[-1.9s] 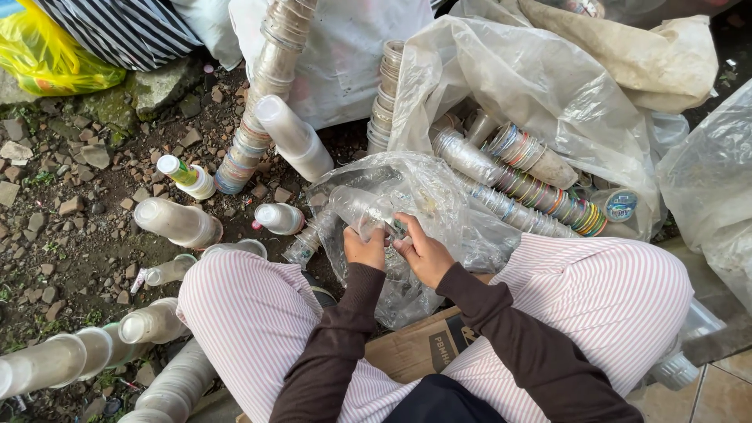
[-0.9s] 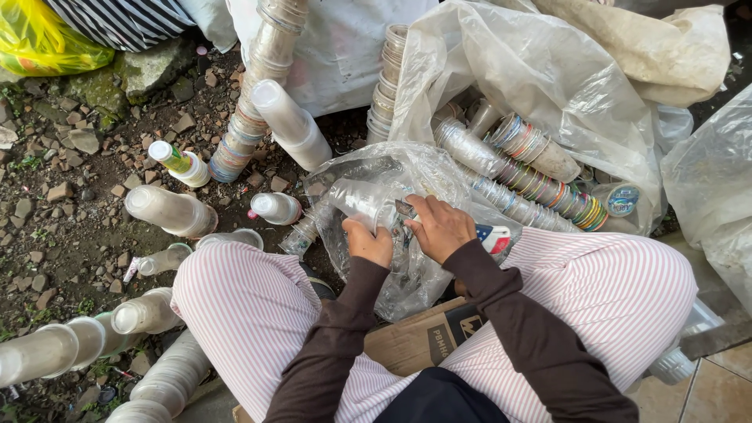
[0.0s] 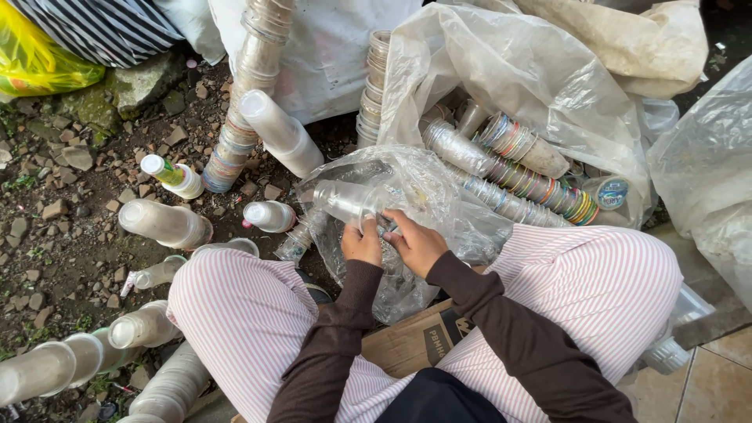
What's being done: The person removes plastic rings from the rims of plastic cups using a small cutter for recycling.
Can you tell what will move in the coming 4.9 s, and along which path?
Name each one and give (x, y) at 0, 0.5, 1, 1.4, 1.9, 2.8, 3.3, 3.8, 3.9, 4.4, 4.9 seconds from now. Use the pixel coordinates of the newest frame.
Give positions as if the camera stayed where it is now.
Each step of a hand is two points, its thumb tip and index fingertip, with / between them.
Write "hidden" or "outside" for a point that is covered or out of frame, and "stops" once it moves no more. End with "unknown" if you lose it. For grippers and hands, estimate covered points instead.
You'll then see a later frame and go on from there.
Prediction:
red, white and black utility cutter: (390, 228) (389, 231) (426, 250) (441, 251) (394, 229) (396, 221) (391, 232) (399, 227) (396, 231) (396, 229) (408, 225)
clear plastic cup: (347, 201) (347, 200) (350, 203) (351, 208) (346, 207) (352, 212) (354, 212) (353, 211) (353, 211) (358, 212) (365, 215)
left hand: (371, 220)/(372, 230) (369, 221)/(374, 233) (368, 227)/(366, 228) (368, 231)/(373, 245) (360, 232)/(361, 242) (362, 229)/(364, 236) (364, 226)/(368, 234) (368, 225)/(373, 231) (367, 224)/(371, 231) (373, 222)/(377, 228) (382, 227)/(385, 236)
right hand: (386, 237)/(383, 216) (384, 239)/(386, 221) (385, 239)/(382, 227) (391, 239)/(388, 221) (392, 234)/(391, 219) (394, 223)/(385, 205) (386, 241)/(382, 210) (389, 228)/(379, 211) (385, 236)/(383, 208) (386, 231)/(380, 216) (389, 226)/(399, 215)

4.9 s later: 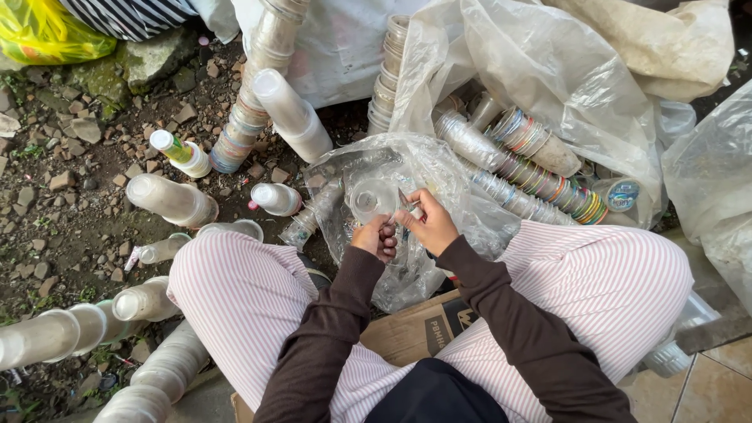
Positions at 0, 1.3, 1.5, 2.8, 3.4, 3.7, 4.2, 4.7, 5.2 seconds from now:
red, white and black utility cutter: (415, 213) (451, 236) (440, 211) (410, 226) (426, 226) (425, 228) (422, 229) (422, 230) (416, 207)
left hand: (389, 214)/(391, 223) (395, 215)/(393, 220) (403, 215)/(400, 220) (379, 205)/(380, 203) (388, 209)/(395, 199) (391, 211)/(395, 202) (389, 213)/(390, 204) (391, 217)/(391, 211) (394, 211)/(388, 193)
right hand: (396, 213)/(406, 202) (422, 200)/(422, 192) (415, 212)/(409, 204) (404, 230)/(400, 192) (407, 225)/(405, 183) (406, 228)/(405, 189) (404, 229)/(399, 192) (396, 229)/(390, 204) (413, 207)/(403, 190)

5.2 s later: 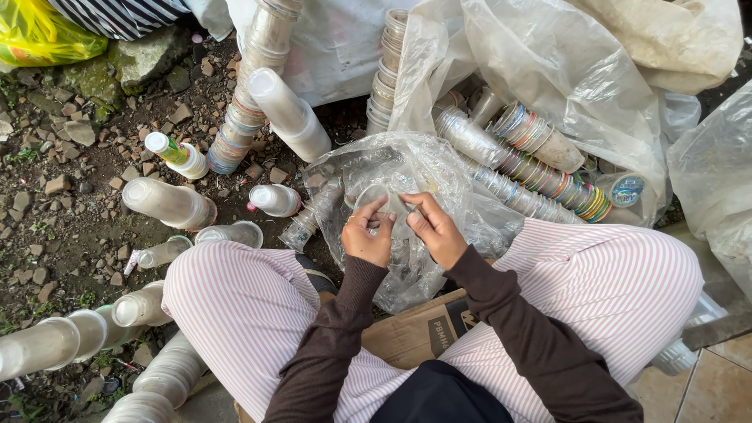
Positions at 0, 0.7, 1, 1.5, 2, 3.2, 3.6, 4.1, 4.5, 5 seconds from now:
red, white and black utility cutter: (415, 214) (415, 234) (416, 234) (404, 228) (408, 225) (408, 224) (405, 225) (409, 224) (422, 239) (425, 235)
left hand: (393, 217)/(386, 199) (386, 226)/(390, 201) (392, 227)/(404, 214) (391, 222)/(401, 218) (399, 227)/(403, 238) (389, 221)/(395, 216) (388, 223)/(390, 216) (395, 221)/(393, 221) (401, 221)/(399, 227) (391, 215)/(395, 202)
right hand: (411, 214)/(401, 196) (395, 238)/(388, 200) (398, 234)/(389, 207) (398, 234)/(389, 195) (401, 227)/(397, 212) (401, 227)/(396, 202) (399, 230)/(391, 206) (401, 225)/(393, 200) (413, 214)/(401, 205) (419, 211)/(405, 189)

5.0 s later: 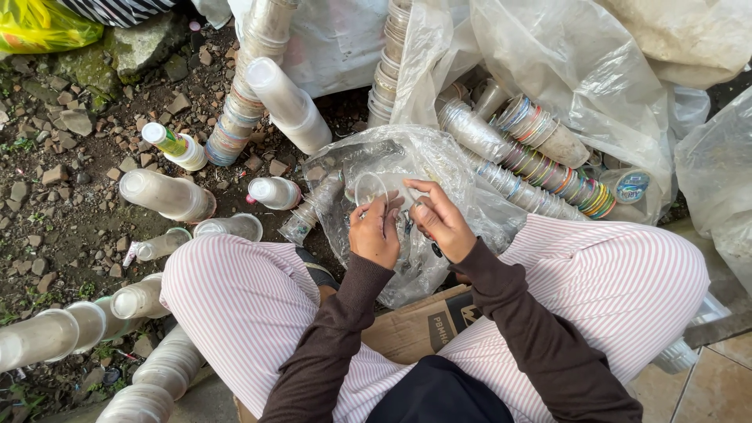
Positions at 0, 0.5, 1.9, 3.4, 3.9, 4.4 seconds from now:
red, white and black utility cutter: (427, 229) (412, 208) (423, 207) (428, 213) (438, 222) (448, 206)
clear plastic cup: (372, 194) (380, 201) (386, 197) (382, 194) (385, 196) (389, 193)
left hand: (393, 209)/(396, 195) (399, 223)/(402, 198) (406, 216)/(404, 222) (405, 214)/(414, 204) (407, 214)/(410, 214) (413, 217)/(412, 220)
right hand: (421, 204)/(407, 182) (407, 212)/(396, 188) (418, 222)/(412, 190) (420, 215)/(419, 177) (417, 222)/(407, 191) (438, 202)/(424, 183)

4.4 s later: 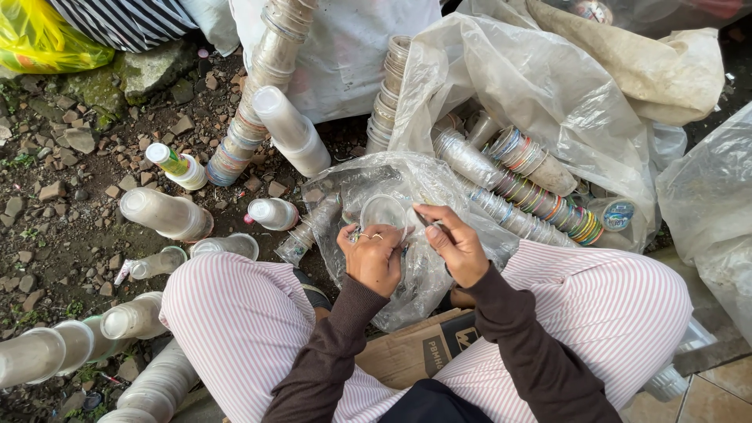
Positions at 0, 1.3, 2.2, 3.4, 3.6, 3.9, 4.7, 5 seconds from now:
red, white and black utility cutter: (439, 231) (428, 249) (462, 236) (435, 225) (432, 227) (439, 232) (460, 248) (441, 236)
clear plastic cup: (383, 216) (358, 208) (366, 214) (372, 211) (373, 209) (377, 211) (372, 203) (378, 204)
left hand: (405, 240)/(405, 244) (385, 228)/(386, 228) (385, 239)/(383, 243) (383, 240)/(379, 243) (382, 239)/(378, 242) (382, 238)/(375, 241) (376, 233)/(366, 234) (375, 235)/(365, 234)
right hand: (430, 227)/(417, 208) (417, 228)/(418, 217) (411, 228)/(420, 205) (409, 227)/(420, 217) (410, 230)/(414, 228) (418, 226)/(418, 228) (448, 207)/(454, 206) (410, 221)/(413, 209)

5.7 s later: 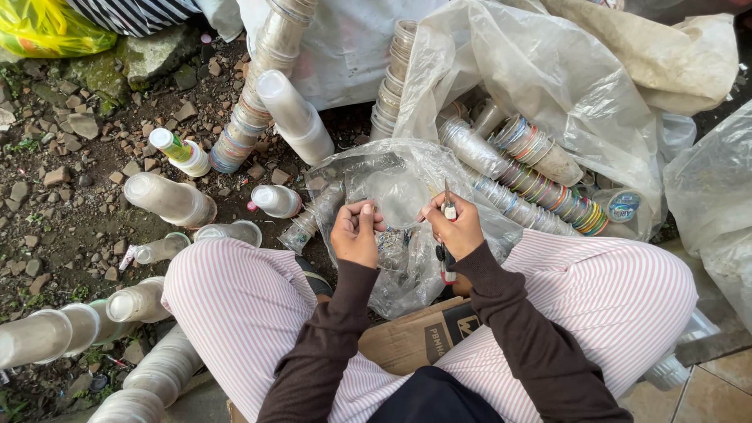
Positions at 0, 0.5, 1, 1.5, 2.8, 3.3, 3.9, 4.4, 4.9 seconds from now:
red, white and black utility cutter: (448, 240) (451, 251) (476, 246) (481, 247) (691, 148) (610, 121) (516, 160) (558, 140) (564, 163)
clear plastic cup: (396, 197) (362, 225) (177, 343) (205, 337) hidden hidden hidden hidden hidden
clear plastic cup: (486, 157) (486, 157) (486, 157) (486, 157) (486, 157) (486, 157) (490, 153) (524, 145) (536, 181)
left hand: (366, 208)/(373, 204) (336, 204)/(333, 200) (185, 335)/(136, 343) (222, 330)/(184, 337) (185, 293)/(173, 292) (130, 268)/(136, 244) (260, 214)/(265, 205) (266, 212)/(271, 202) (260, 217)/(265, 208)
right hand: (427, 210)/(433, 214) (430, 208)/(433, 195) (486, 188)/(481, 185) (495, 189)/(491, 187) outside (587, 99)/(594, 97) (497, 163)/(514, 146) (533, 155)/(543, 133) (564, 180)/(554, 165)

